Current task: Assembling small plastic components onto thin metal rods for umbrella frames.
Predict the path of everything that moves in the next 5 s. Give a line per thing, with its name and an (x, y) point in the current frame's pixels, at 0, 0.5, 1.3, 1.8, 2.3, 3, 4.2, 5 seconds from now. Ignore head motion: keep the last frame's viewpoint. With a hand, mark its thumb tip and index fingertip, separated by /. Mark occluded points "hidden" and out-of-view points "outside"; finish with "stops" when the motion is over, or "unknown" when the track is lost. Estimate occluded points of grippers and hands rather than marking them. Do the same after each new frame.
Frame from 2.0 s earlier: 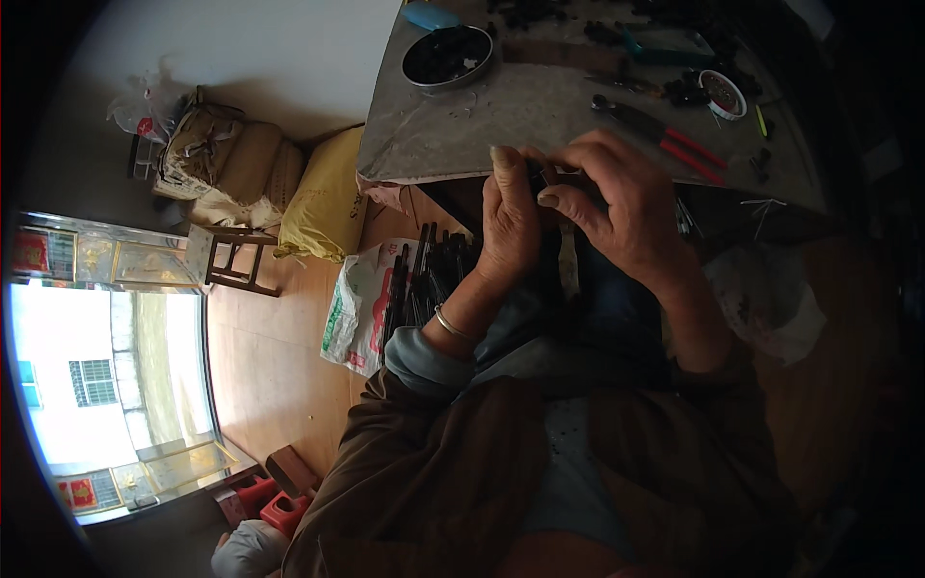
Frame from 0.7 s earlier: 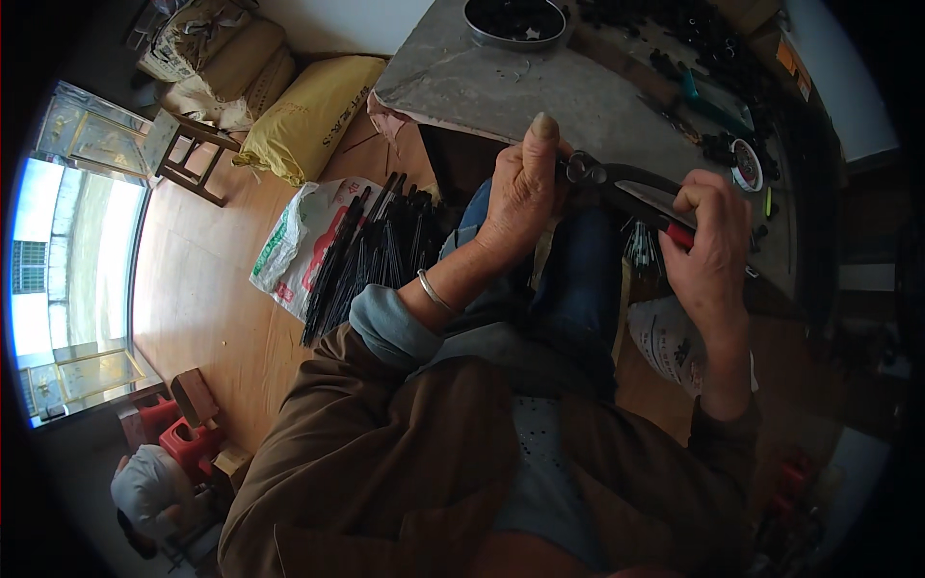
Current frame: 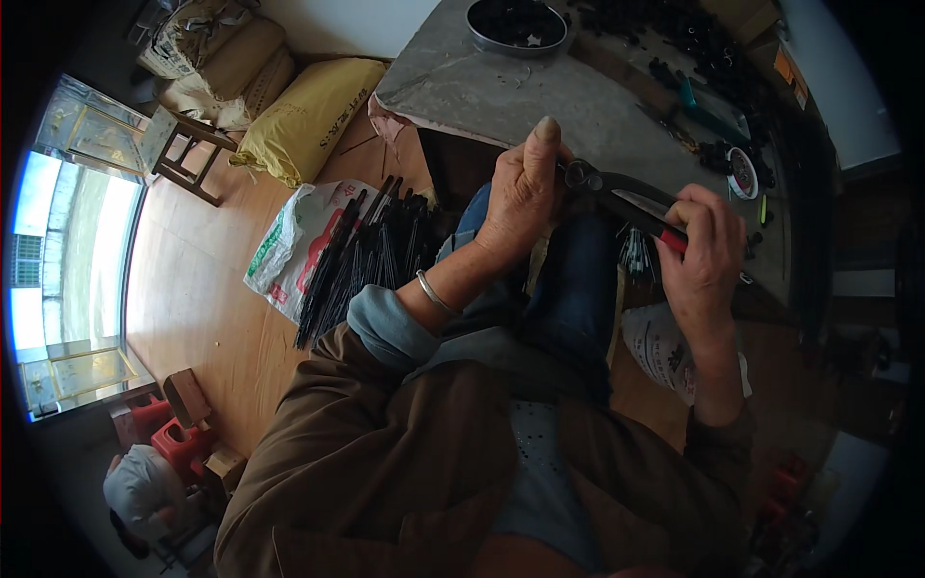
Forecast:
red-handled pincers: (642, 211) (615, 225) (627, 249) (620, 246) (613, 237) (609, 287) (740, 143) (736, 146)
umbrella rib bundle with black plastic hub: (562, 178) (561, 178) (568, 202) (565, 201) (564, 198) (569, 205) (559, 191) (561, 200)
left hand: (543, 115)/(575, 174) (548, 125)/(580, 177) (549, 143)/(576, 201) (557, 147)/(581, 203) (545, 141)/(577, 199) (557, 141)/(584, 213) (551, 140)/(581, 207) (558, 149)/(584, 213)
right hand: (669, 231)/(676, 215) (632, 261)/(629, 248) (627, 290)/(626, 266) (638, 288)/(631, 284) (622, 285)/(626, 250) (613, 299)/(583, 316) (737, 160)/(745, 161) (736, 165)/(741, 169)

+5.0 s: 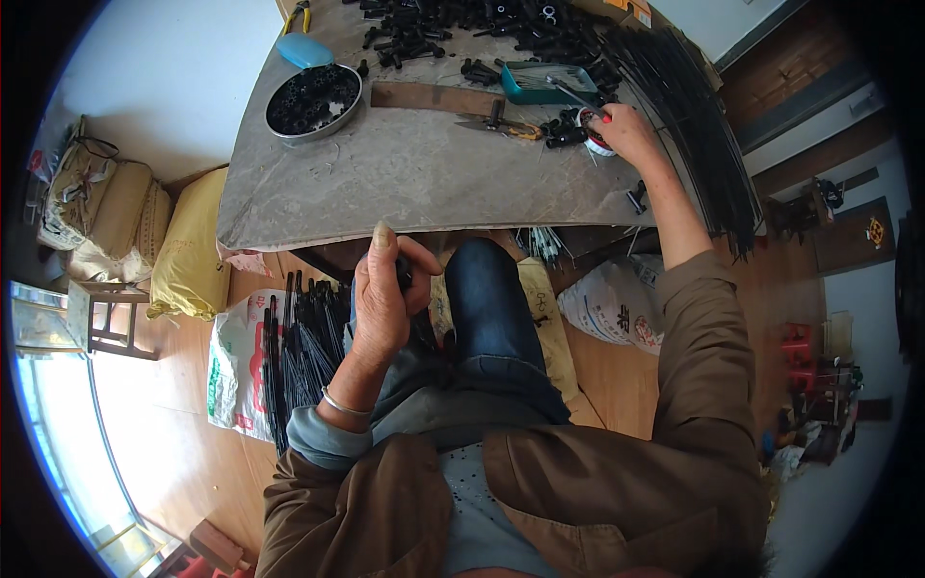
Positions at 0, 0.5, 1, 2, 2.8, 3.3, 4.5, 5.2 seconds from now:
red-handled pincers: (585, 103) (590, 104) (585, 98) (575, 88) (516, 171) (404, 208) (397, 238) (397, 235)
umbrella rib bundle with black plastic hub: (403, 273) (405, 274) (408, 277) (407, 281) (412, 256) (381, 286) (361, 272) (360, 269)
left hand: (377, 227)/(433, 272) (379, 229)/(435, 274) (381, 233)/(436, 274) (379, 238)/(436, 278) (410, 259)/(430, 228) (374, 286)/(378, 241) (340, 278)/(364, 237) (338, 277)/(363, 237)
right hand: (593, 122)/(601, 122) (599, 122)/(610, 121) (605, 112)/(610, 111) (597, 119)/(606, 117) (495, 164)/(489, 189) (375, 230)/(391, 233) (373, 261)/(369, 274) (373, 260)/(371, 275)

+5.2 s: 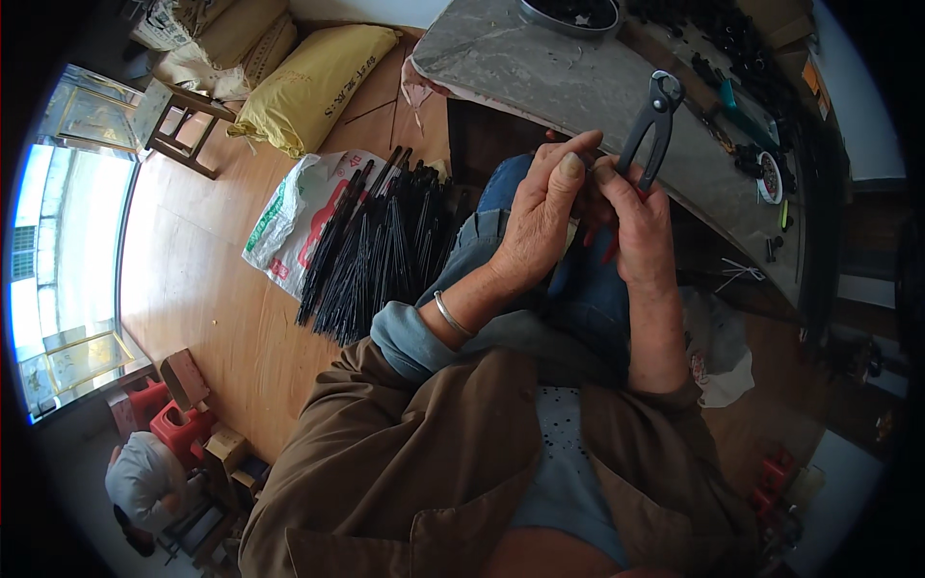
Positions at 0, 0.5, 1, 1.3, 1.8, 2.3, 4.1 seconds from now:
red-handled pincers: (640, 158) (642, 154) (641, 156) (645, 160) (625, 260) (639, 246) (699, 149)
umbrella rib bundle with black plastic hub: (585, 165) (586, 165) (587, 168) (593, 174) (581, 177) (597, 197) (302, 250)
left hand: (573, 159)/(593, 139) (573, 156)/(597, 140) (575, 159)/(596, 142) (579, 156)/(607, 151) (558, 115)/(606, 181) (590, 141)/(608, 210) (276, 129)/(265, 109)
right hand: (606, 164)/(590, 176) (609, 161)/(591, 171) (606, 163)/(592, 174) (605, 165)/(593, 165) (618, 285)/(597, 262) (632, 285)/(638, 282) (696, 158)/(720, 150)

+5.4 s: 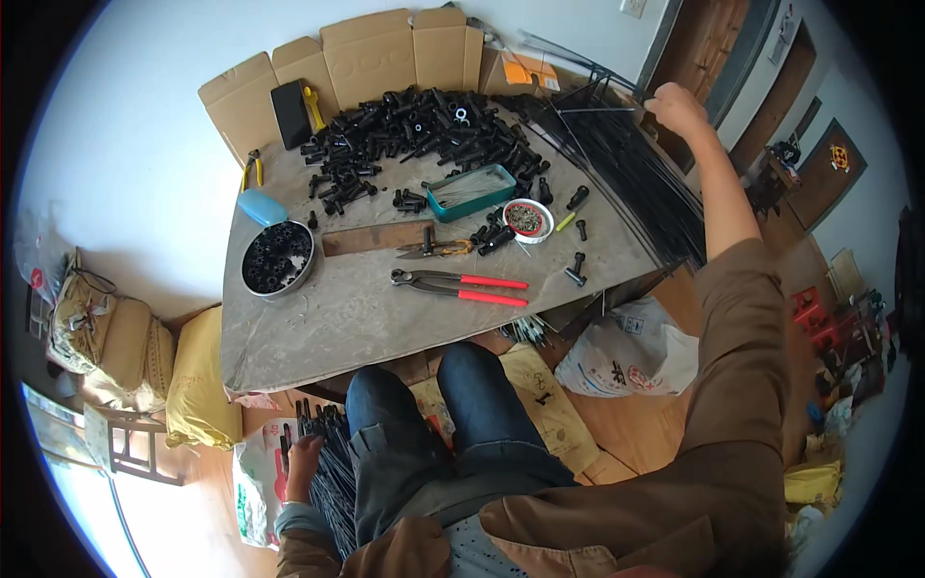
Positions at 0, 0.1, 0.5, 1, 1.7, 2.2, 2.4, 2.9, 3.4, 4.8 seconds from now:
bundle of black umbrella ribs: (636, 92) (643, 88) (627, 37) (517, 82) (412, 193) (317, 176) (310, 194) (321, 209) (308, 274) (382, 276)
left hand: (319, 440)/(316, 437) (322, 442)/(320, 439) (320, 414)/(329, 397) (262, 190)/(273, 206) (395, 140)/(421, 154) (322, 118)/(346, 140) (278, 121)/(308, 131) (278, 131)/(322, 130) (284, 197)/(318, 181) (423, 341)/(368, 262)
right hand: (650, 111)/(659, 115) (651, 103)/(661, 115) (621, 41)/(627, 58) (560, 143)/(554, 159) (428, 214)/(422, 199) (344, 267)/(349, 275) (349, 297)/(353, 300) (395, 352)/(387, 344) (486, 290)/(490, 261) (354, 255)/(333, 266)

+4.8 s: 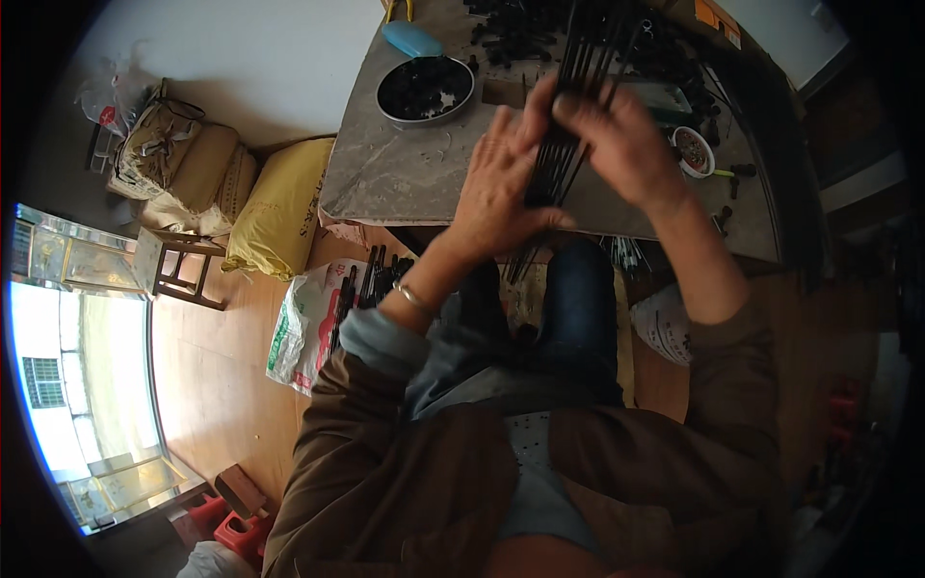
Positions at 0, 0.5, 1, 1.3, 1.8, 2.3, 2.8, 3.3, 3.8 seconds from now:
bundle of black umbrella ribs: (564, 137) (557, 151) (552, 154) (553, 149) (563, 162) (552, 169) (553, 165) stops
thin metal wire: hidden hidden hidden (620, 80) (626, 22) (616, 60) (603, 103) stops
left hand: (565, 223)/(541, 119) (600, 136)/(612, 115) (594, 133)/(596, 125) (594, 124)/(604, 121) (606, 139)/(623, 127) (591, 140)/(609, 127) (591, 133)/(612, 118) (598, 139)/(619, 123) (600, 139)/(621, 122)
right hand: (559, 101)/(526, 104) (535, 170)/(517, 151) (639, 101)/(642, 97) (636, 92)/(641, 92) (645, 10)/(637, 9) (603, 107)/(593, 93) (623, 106)/(629, 97) (614, 108)/(623, 99) (621, 103)/(627, 94)

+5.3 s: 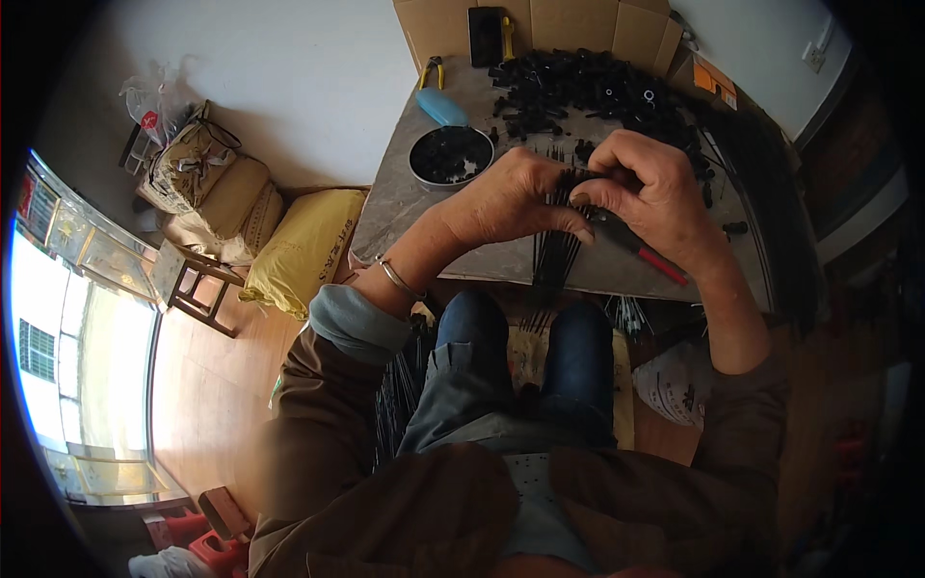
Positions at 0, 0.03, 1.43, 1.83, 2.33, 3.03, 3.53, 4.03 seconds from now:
bundle of black umbrella ribs: (558, 231) (557, 233) (564, 229) (562, 227) (565, 233) (566, 252) (565, 258) (559, 260)
thin metal wire: (574, 181) (573, 182) hidden hidden hidden (681, 204) (677, 206) (686, 196)
left hand: (586, 239)/(555, 202) (586, 241)/(555, 202) (591, 261)/(590, 227) (562, 298)/(572, 235) (560, 298)/(560, 224) (559, 305)/(561, 229) stops
right hand: (577, 196)/(603, 178) (578, 196)/(603, 177) (548, 171)/(577, 162) (640, 95)/(635, 94) (655, 158)/(659, 156) (575, 130)/(577, 132) (586, 164)/(584, 159) (582, 161)/(579, 157)

